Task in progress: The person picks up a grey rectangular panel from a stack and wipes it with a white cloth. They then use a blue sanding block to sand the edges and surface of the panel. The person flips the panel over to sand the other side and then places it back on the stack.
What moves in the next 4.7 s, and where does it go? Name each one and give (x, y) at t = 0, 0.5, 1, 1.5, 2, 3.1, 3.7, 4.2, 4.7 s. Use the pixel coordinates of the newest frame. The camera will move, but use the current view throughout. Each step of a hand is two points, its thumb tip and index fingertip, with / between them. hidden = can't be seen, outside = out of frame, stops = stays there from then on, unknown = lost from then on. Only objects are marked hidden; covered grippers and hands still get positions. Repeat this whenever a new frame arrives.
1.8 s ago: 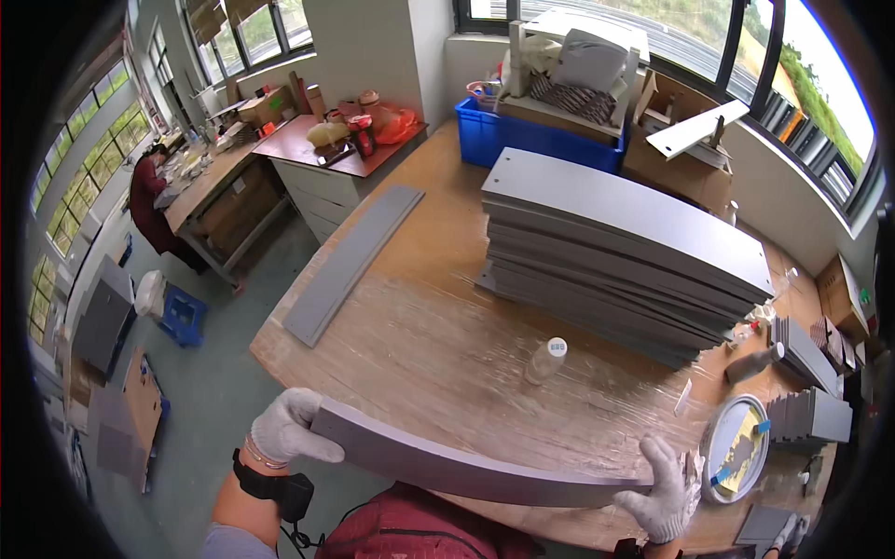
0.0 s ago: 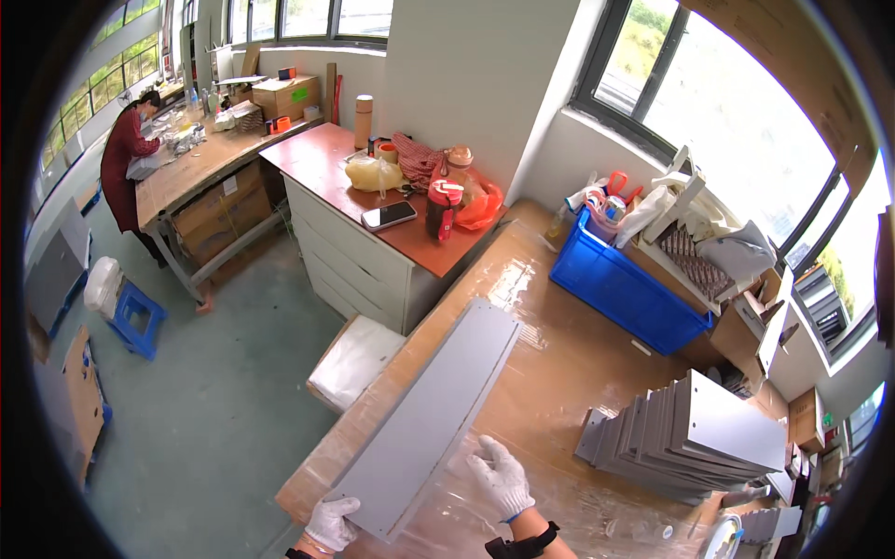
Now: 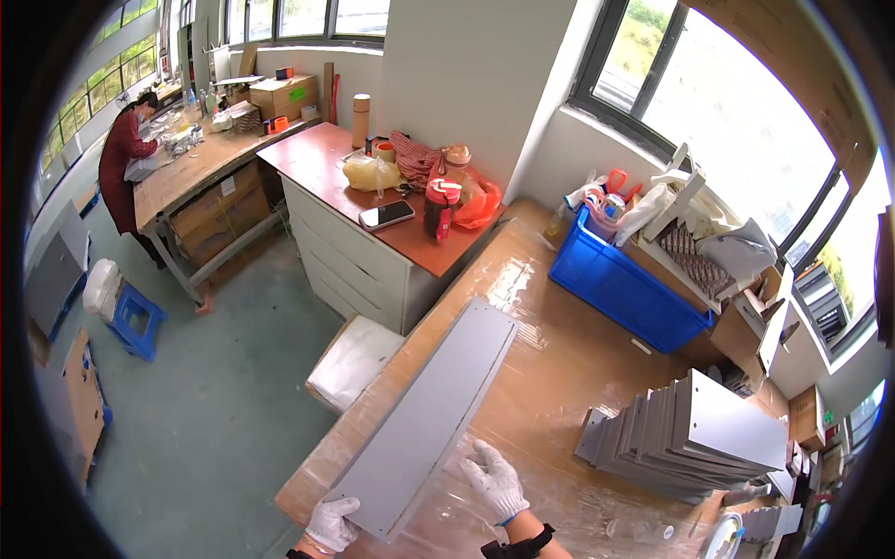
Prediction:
long grey panel: (736, 425) (736, 425) (736, 425) (736, 425) (736, 425) (736, 425) (738, 450) (739, 470) outside
left hand: (354, 505)/(364, 487) (343, 497)/(322, 475) (356, 486)/(340, 461) (332, 454)/(321, 427) (659, 454)/(677, 402) unknown
right hand: (466, 462)/(478, 441) (426, 471)/(438, 458) (407, 492)/(418, 473) (390, 489)/(398, 466) outside/(586, 553) outside outside outside outside

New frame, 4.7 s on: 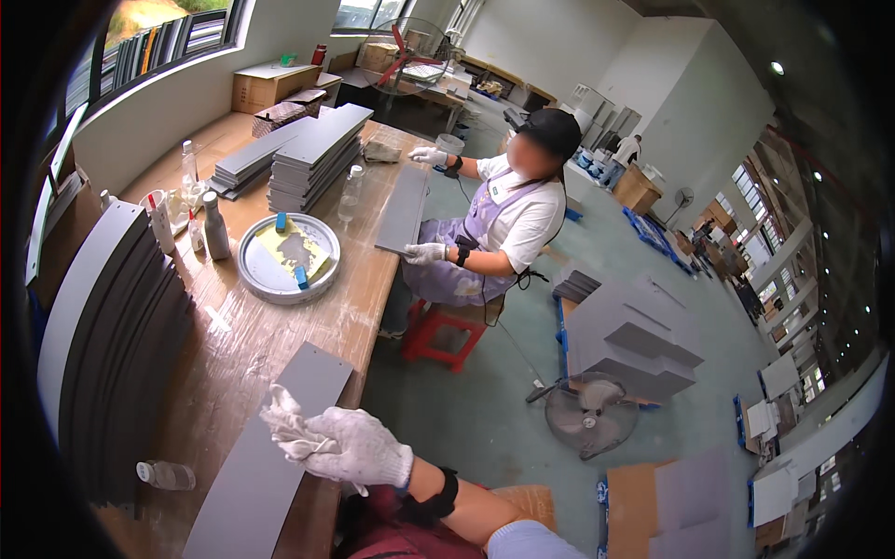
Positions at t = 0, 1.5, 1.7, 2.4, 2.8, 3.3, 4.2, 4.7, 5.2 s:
long grey panel: (252, 489) (301, 504) (305, 514) (318, 513) (306, 516) (261, 491) (288, 494) (306, 500) (312, 504)
white cloth: (294, 423) (276, 437) (275, 402) (187, 407) stops
thin metal scraper blade: (217, 319) (217, 319) (217, 319) (221, 316) hidden hidden (315, 378) (312, 374) (295, 409)
right hand: (306, 462)/(304, 438) (285, 434)/(265, 415) (270, 416)/(258, 399) (219, 314)/(226, 314) (225, 331)/(228, 327) (302, 401)/(303, 393) (309, 387)/(311, 378) (313, 378)/(312, 366) (302, 406)/(297, 393)

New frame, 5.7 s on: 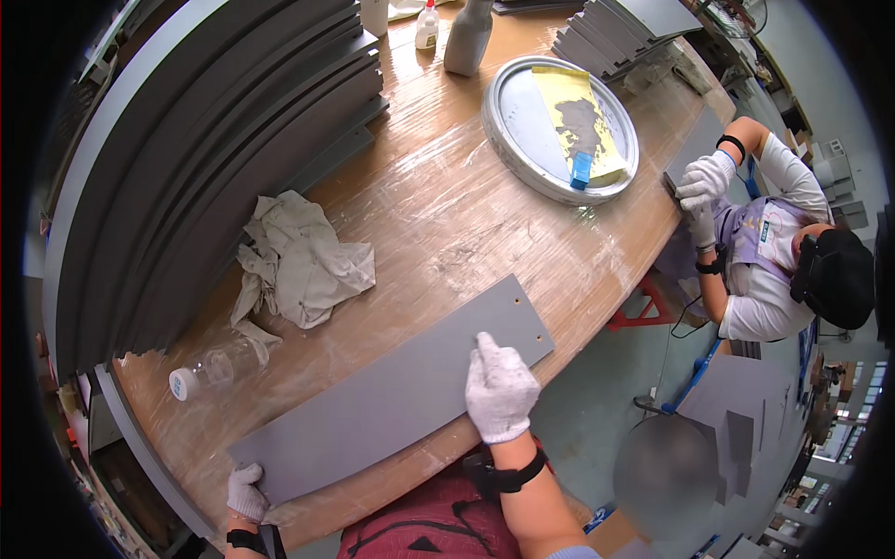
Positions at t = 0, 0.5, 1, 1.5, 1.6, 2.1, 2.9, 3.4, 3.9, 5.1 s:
long grey panel: (394, 400) (400, 400) (401, 403) (403, 402) (404, 403) (403, 405) (388, 407) (337, 441) (310, 456) (339, 451)
thin metal scraper blade: (477, 342) (542, 341) (562, 340) (576, 319) (545, 323) (542, 316) hidden hidden (262, 431) (368, 503)
left hand: (257, 469)/(259, 448) (255, 467)/(257, 444) (253, 467)/(256, 446) (257, 469)/(257, 447) (257, 470)/(258, 449) (259, 470)/(259, 449) (231, 455)/(261, 438) (226, 475)/(270, 446) (230, 470)/(272, 440) (276, 492)/(285, 450)
right hand: (485, 359)/(486, 340) (548, 350)/(557, 336) (552, 349)/(560, 335) (559, 329)/(567, 315) (543, 333)/(549, 318) (550, 328)/(554, 311) (327, 486)/(310, 473) (291, 468)/(277, 458) (267, 439)/(256, 427) (366, 500)/(366, 496)

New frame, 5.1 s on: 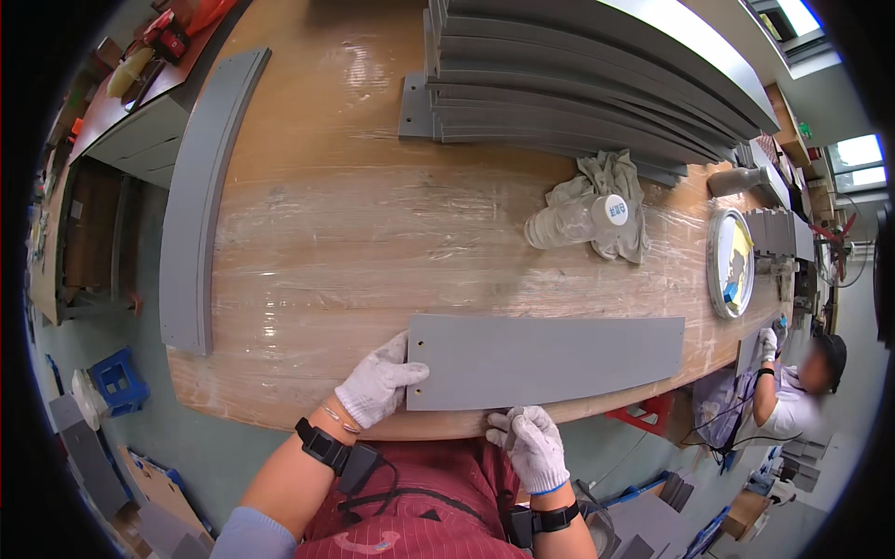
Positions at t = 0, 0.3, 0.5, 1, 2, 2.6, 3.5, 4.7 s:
long grey panel: (559, 359) (564, 375) (579, 349) (534, 330) (522, 334) (537, 330) (568, 330) (569, 329)
white cloth: (611, 196) (611, 196) (611, 196) (611, 196) (611, 196) (611, 196) (611, 196) (661, 251)
thin metal scraper blade: (513, 423) (537, 424) (564, 417) (652, 320) (607, 351) (623, 347) (501, 358) (674, 206)
clear plastic bottle with white cap: (573, 222) (573, 222) (573, 222) (573, 222) (573, 222) (573, 222) (573, 222) (601, 242)
left hand: (425, 368)/(436, 329) (402, 399)/(409, 336) (441, 393)/(454, 355) (413, 329)/(417, 313) (380, 302)/(389, 302) (393, 303)/(401, 303) (389, 293)/(442, 304) (588, 262)/(572, 212)
right hand: (512, 419)/(511, 416) (543, 418)/(541, 415) (560, 413)/(563, 404) (653, 330)/(654, 330) (616, 364)/(624, 351) (607, 354)/(617, 343) (500, 367)/(507, 353) (674, 255)/(679, 220)

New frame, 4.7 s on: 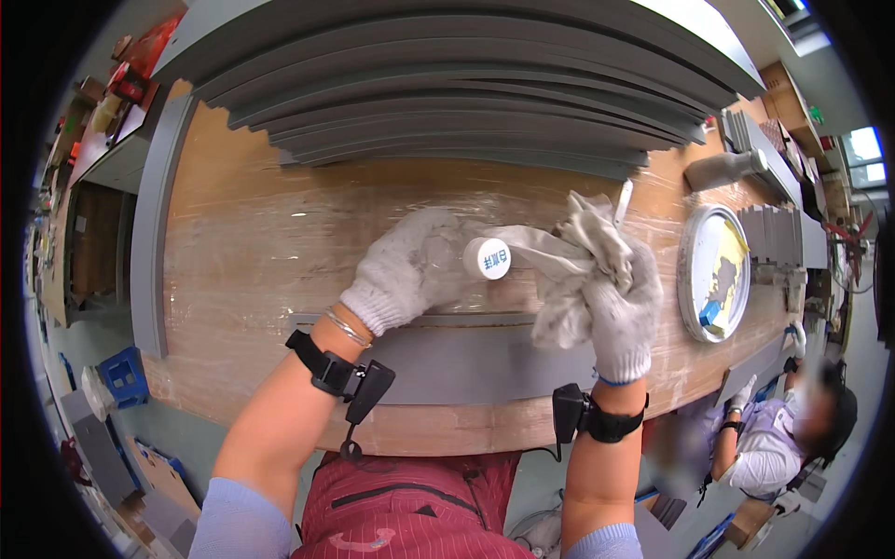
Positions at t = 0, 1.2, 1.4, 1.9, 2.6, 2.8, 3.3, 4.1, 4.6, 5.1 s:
white cloth: (576, 268) (626, 386) (607, 370) (423, 390) (418, 390) (384, 387) (389, 386) (479, 342) (556, 328) (559, 344)
clear plastic bottle with white cap: (468, 263) (425, 404) (383, 407) (308, 407) (202, 295) (183, 270) (207, 284) stops
left hand: (464, 285)/(448, 225) (390, 408)/(395, 383) (353, 413)/(357, 387) (285, 419)/(287, 390) (236, 335)/(220, 275) (236, 289)/(210, 242) (249, 301)/(225, 260) (307, 365)/(303, 349) (310, 356)/(302, 351) (338, 336)/(325, 295)
right hand: (591, 274)/(605, 226) (623, 383)/(636, 372) (584, 370)/(596, 357) (415, 390)/(419, 387) (386, 389)/(390, 388) (368, 391)/(374, 391) (354, 391)/(364, 393) (448, 323)/(451, 320) (550, 315)/(555, 307) (548, 348)/(555, 339)

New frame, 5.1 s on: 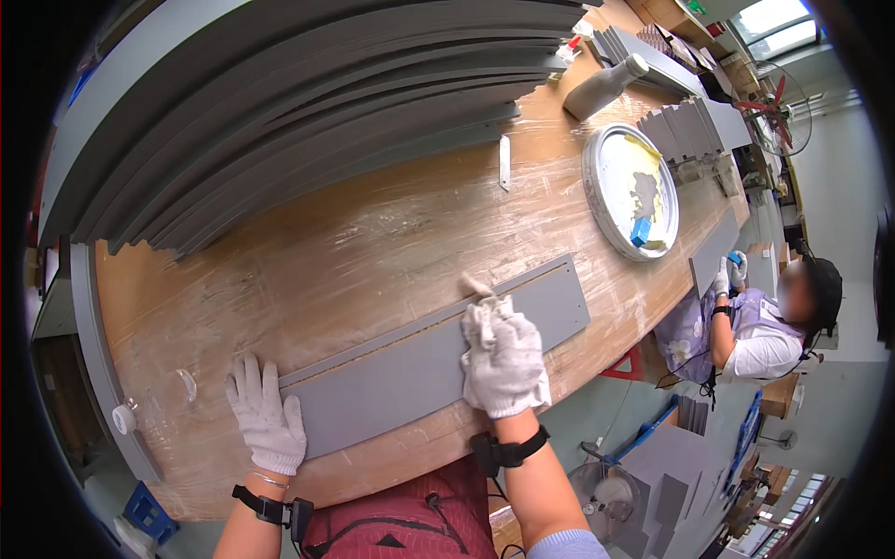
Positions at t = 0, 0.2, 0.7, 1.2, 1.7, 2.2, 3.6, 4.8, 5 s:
long grey panel: (434, 366) (438, 363) (438, 362) (441, 354) (440, 349) (419, 360) (432, 359) stops
white cloth: (492, 324) (558, 309) (514, 295) (447, 334) (392, 349) (415, 337) (473, 208) (403, 206) (403, 206)
blue sanding block: (640, 231) (640, 231) (640, 231) (640, 231) (640, 231) (640, 231) (640, 231) (648, 201) (639, 202)
left hand: (287, 398)/(260, 365) (293, 397)/(264, 361) (285, 397)/(259, 361) (283, 396)/(257, 362) (283, 395)/(258, 359) (289, 459)/(256, 429) (269, 448)/(240, 422) (247, 434)/(216, 422) (247, 434)/(216, 422)
right hand: (482, 333)/(485, 322) (534, 304)/(540, 301) (507, 294)/(513, 280) (449, 361)/(451, 345) (392, 355)/(398, 337) (381, 353)/(388, 337) (590, 223)/(588, 191) (647, 204)/(652, 191) (641, 205)/(646, 191)

